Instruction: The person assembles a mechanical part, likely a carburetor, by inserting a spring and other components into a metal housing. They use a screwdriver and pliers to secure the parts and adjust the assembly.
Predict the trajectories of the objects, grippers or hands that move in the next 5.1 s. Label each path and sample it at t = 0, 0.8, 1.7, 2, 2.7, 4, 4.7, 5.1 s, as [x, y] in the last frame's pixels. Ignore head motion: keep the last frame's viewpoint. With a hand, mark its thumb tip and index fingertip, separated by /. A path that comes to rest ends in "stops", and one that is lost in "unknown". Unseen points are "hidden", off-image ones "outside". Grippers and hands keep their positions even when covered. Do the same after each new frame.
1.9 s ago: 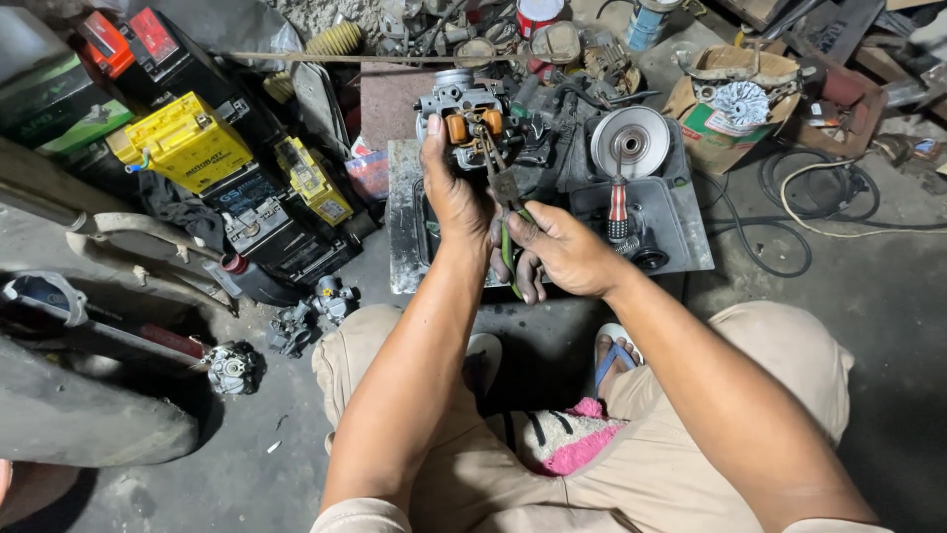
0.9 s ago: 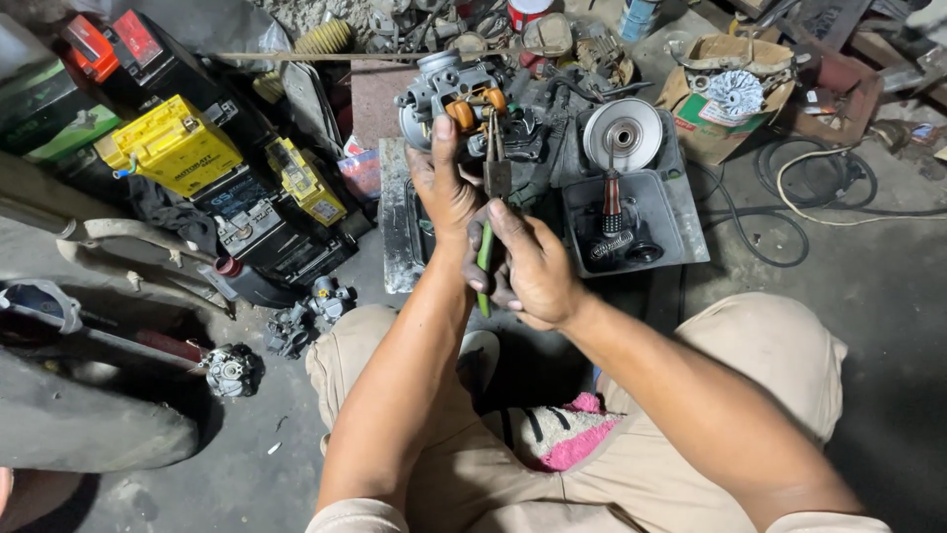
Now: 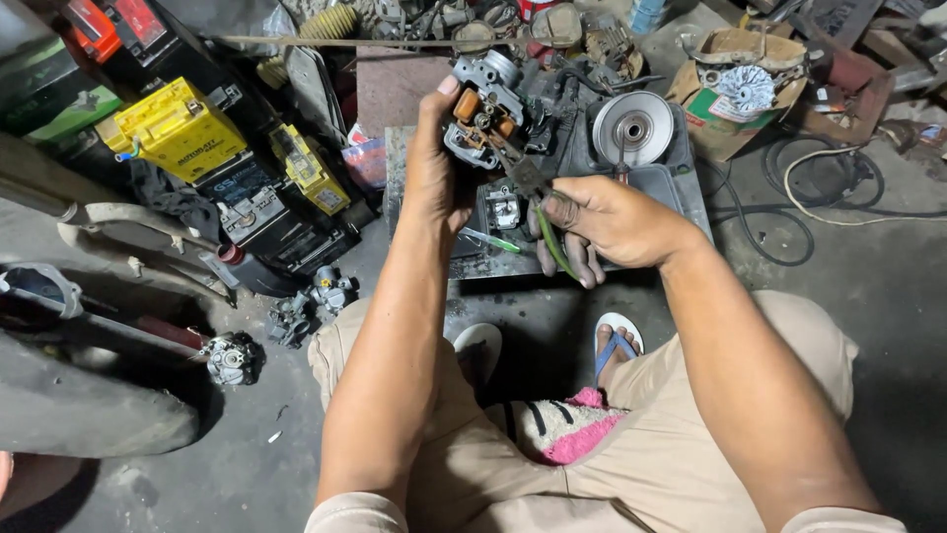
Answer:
carburetor body with orange floats: [482, 111] [497, 132] [494, 135] [497, 138] [492, 136] [466, 120] [491, 107] [521, 122]
green-handled needle-nose pliers: [533, 190] [537, 197] [527, 204] [532, 206] [525, 202] hidden [547, 219] [547, 219]
left hand: [445, 92]/[473, 78] [463, 108]/[487, 98] [457, 105]/[493, 101] [467, 109]/[495, 98] [454, 111]/[479, 100] [426, 104]/[474, 94] [449, 78]/[479, 96] [479, 82]/[536, 102]
right hand: [549, 204]/[545, 234] [544, 220]/[536, 235] [521, 243]/[516, 242] [537, 242]/[526, 248] [521, 243]/[518, 244] [541, 240]/[553, 235] [561, 182]/[564, 189] [567, 188]/[575, 54]

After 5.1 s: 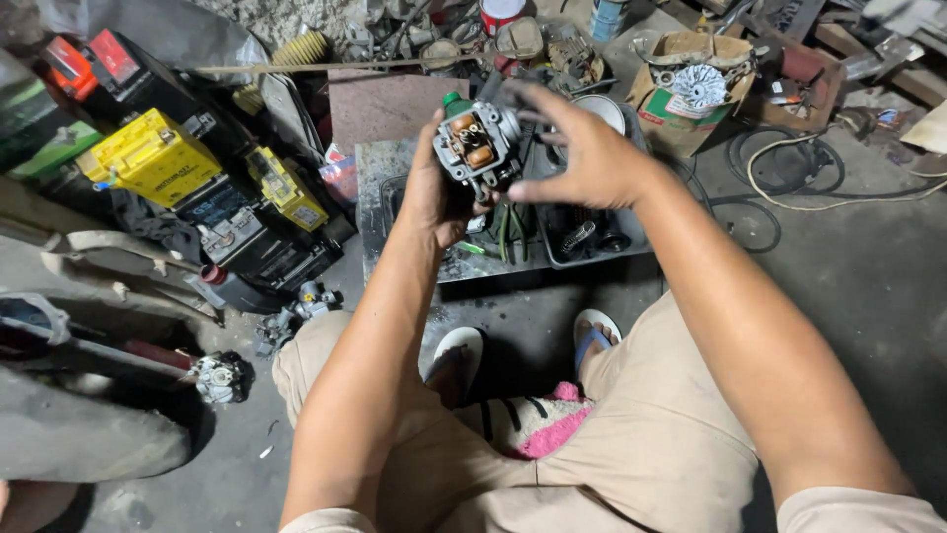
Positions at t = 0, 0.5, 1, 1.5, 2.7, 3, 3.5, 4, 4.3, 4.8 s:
carburetor body with orange floats: [476, 145] [500, 163] [497, 125] [475, 145] [454, 158] [471, 166] [486, 170] stops
silver metal float bowl cover: [476, 222] [476, 222] [476, 222] [476, 222] [510, 141] [525, 109] [505, 106] [497, 145] [498, 152] [498, 152]
left hand: [434, 113]/[489, 128] [451, 130]/[507, 150] [517, 199]/[462, 84] [503, 192]/[454, 112] [472, 198]/[430, 144] [486, 208]/[445, 143] [501, 216]/[474, 135] stops
right hand: [522, 200]/[517, 83] [530, 214]/[519, 121] [522, 172]/[523, 91] [534, 141]/[513, 92] [514, 148]/[523, 134] [551, 123]/[559, 87] [527, 150]/[522, 110] [499, 197]/[494, 107] [487, 200]/[504, 121] [488, 203]/[497, 121]

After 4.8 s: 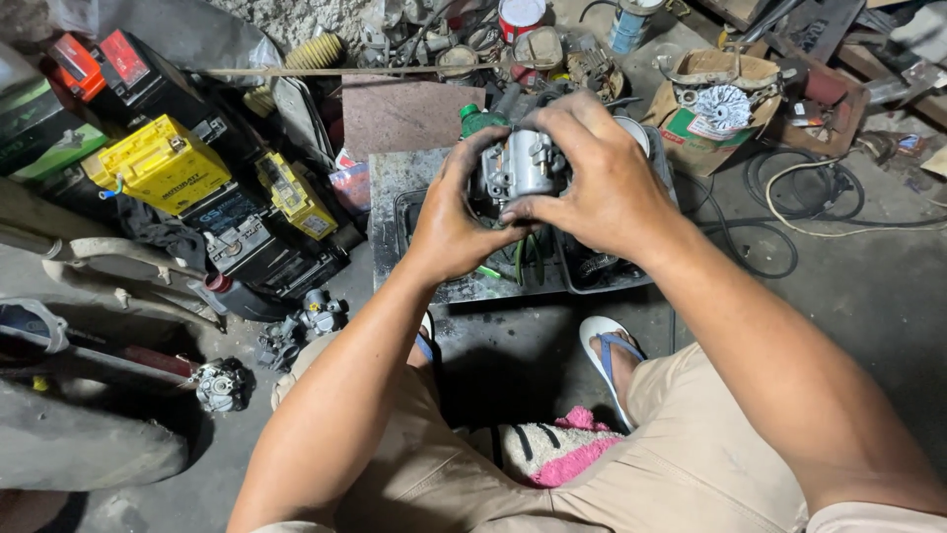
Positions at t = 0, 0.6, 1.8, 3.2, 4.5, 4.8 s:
carburetor body with orange floats: [506, 178] [499, 175] [493, 210] [506, 192] [504, 194] [497, 184]
silver metal float bowl cover: [531, 164] [532, 169] [507, 183] [539, 165] [529, 174] [532, 169]
left hand: [527, 229]/[501, 133] [522, 221]/[496, 130] [492, 231]/[505, 160] [519, 235]/[503, 142] [528, 238]/[507, 146] [528, 235]/[503, 136]
right hand: [512, 213]/[529, 127] [535, 209]/[516, 138] [578, 209]/[517, 163] [544, 196]/[546, 127] [528, 203]/[534, 145] [537, 219]/[534, 123]

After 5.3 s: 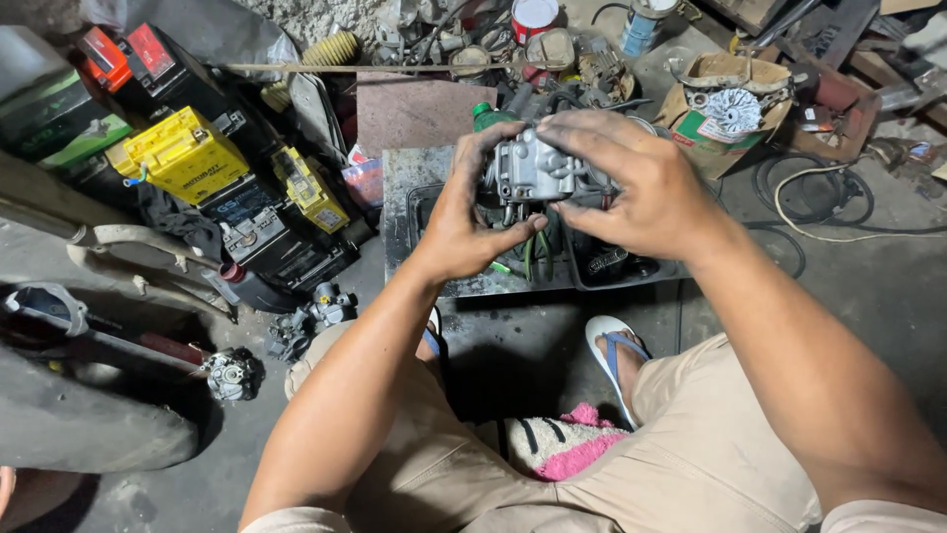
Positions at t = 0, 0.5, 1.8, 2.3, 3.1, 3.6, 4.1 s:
carburetor body with orange floats: [512, 181] [512, 164] [518, 183] [525, 160] [586, 171] [604, 159] [598, 158]
silver metal float bowl cover: [537, 167] [578, 138] [542, 171] [518, 141] [573, 137] [588, 133] [579, 132]
left hand: [536, 223]/[516, 128] [534, 214]/[502, 123] [548, 221]/[517, 116] [541, 193]/[500, 116] [574, 149]/[584, 142] [591, 132]/[599, 131] [589, 131]/[592, 130]
right hand: [565, 207]/[545, 130] [586, 190]/[590, 92] [561, 212]/[540, 148] [541, 234]/[547, 116] [600, 223]/[610, 128] [620, 216]/[635, 97] [670, 214]/[676, 209]

